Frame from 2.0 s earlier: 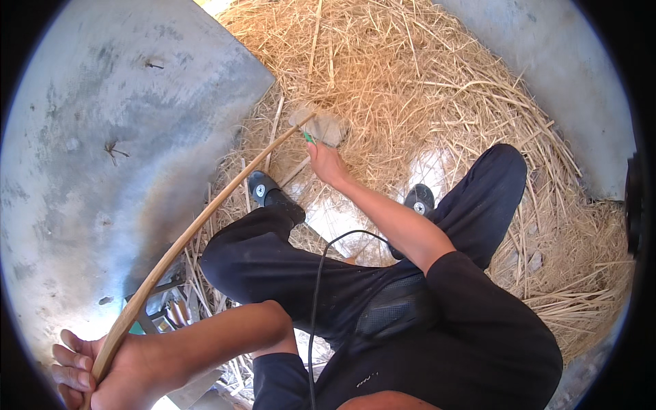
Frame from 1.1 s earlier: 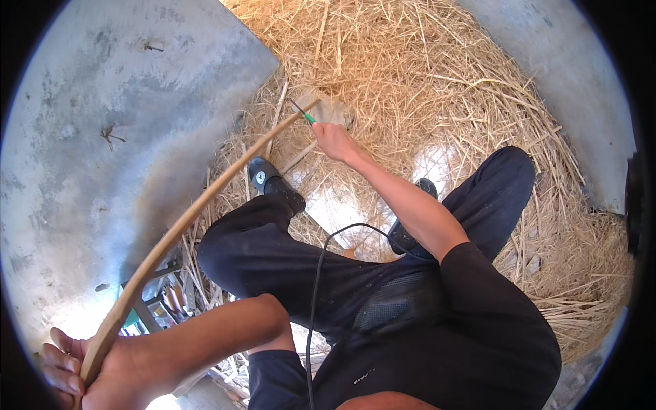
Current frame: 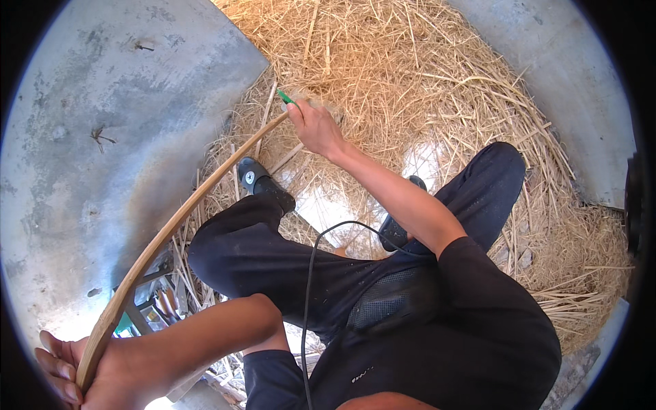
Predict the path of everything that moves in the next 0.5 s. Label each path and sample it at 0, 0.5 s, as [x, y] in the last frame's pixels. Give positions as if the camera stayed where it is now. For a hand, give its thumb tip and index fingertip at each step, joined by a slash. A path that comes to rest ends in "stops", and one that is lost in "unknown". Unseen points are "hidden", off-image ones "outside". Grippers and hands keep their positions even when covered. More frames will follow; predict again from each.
green utility knife: [284, 97] [304, 111]

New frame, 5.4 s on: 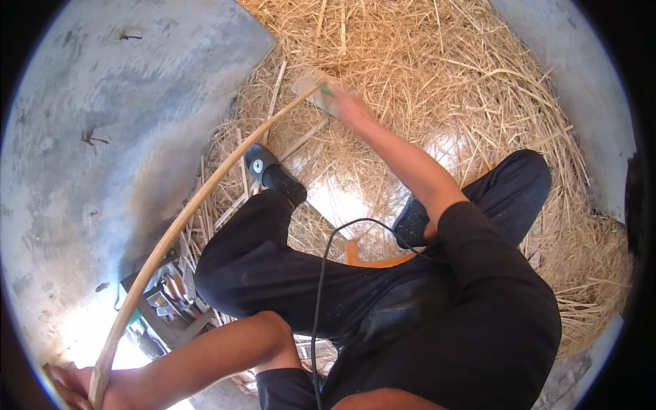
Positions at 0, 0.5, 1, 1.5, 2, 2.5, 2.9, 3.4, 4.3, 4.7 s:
long curved wooden stave: hidden hidden [143, 300] [143, 401] outside outside outside outside outside outside
green utility knife: [326, 90] [340, 96] [333, 100] [289, 154] [306, 236] [365, 280] [377, 281] [382, 241] [338, 175] [291, 207]
right hand: [340, 102]/[338, 95] [341, 103]/[346, 99] [332, 108]/[339, 108] [319, 195]/[325, 189] [336, 263]/[343, 250] [386, 306]/[388, 289] [393, 307]/[400, 293] [399, 287]/[389, 260] [343, 210]/[344, 203] [326, 238]/[335, 221]

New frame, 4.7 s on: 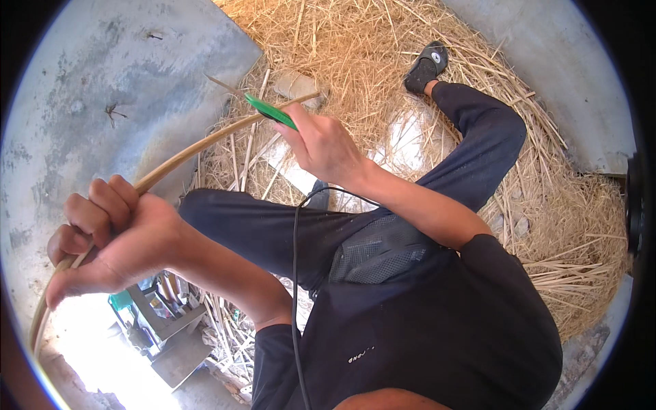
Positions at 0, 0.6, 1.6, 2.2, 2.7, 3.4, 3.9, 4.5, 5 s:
long curved wooden stave: [154, 176] [181, 202] [163, 207] [146, 181] [155, 166] [151, 164] [132, 180] [139, 181] [132, 170]
green utility knife: [264, 109] [308, 114] [323, 107] [289, 97] [308, 99] [319, 95] [267, 74] [317, 118] [284, 95]
left hand: [54, 317]/[90, 247] [84, 339]/[121, 266] [82, 322]/[113, 257] [57, 299]/[91, 249] [45, 247]/[67, 230] [30, 262]/[67, 223] [50, 282]/[87, 239] [48, 241]/[86, 224] [39, 254]/[83, 215]
right hand: [287, 130]/[296, 126] [325, 132]/[328, 124] [335, 119]/[341, 115] [311, 111]/[311, 103] [324, 106]/[325, 102] [329, 101]/[329, 99] [299, 88]/[288, 71] [321, 120]/[317, 104] [305, 112]/[302, 104]

